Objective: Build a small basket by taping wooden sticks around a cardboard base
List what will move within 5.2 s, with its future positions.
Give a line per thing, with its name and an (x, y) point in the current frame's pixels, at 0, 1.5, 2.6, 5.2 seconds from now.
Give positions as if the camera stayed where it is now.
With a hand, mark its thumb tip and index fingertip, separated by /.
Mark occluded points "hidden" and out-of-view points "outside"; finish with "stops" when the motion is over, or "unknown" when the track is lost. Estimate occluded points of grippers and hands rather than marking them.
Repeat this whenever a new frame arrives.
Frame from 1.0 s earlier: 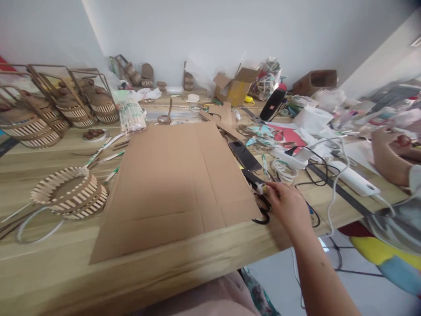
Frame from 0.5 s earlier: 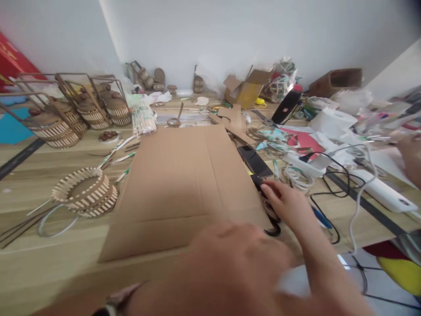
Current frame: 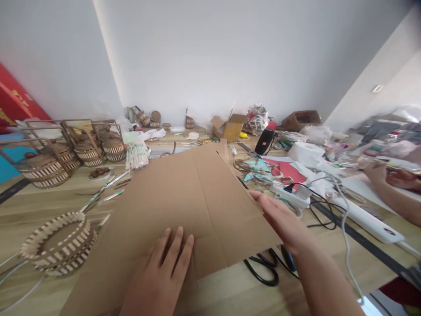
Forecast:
large cardboard sheet: (179, 219) (167, 226) stops
long narrow cardboard strip: hidden (200, 223) (174, 267) (162, 268)
left hand: (168, 262)/(191, 239) (193, 299)/(193, 269) (186, 296)/(187, 256) (172, 293)/(180, 260)
right hand: (253, 189)/(240, 192) (234, 219)/(234, 211) (268, 254)/(271, 255) (252, 130)/(240, 140)

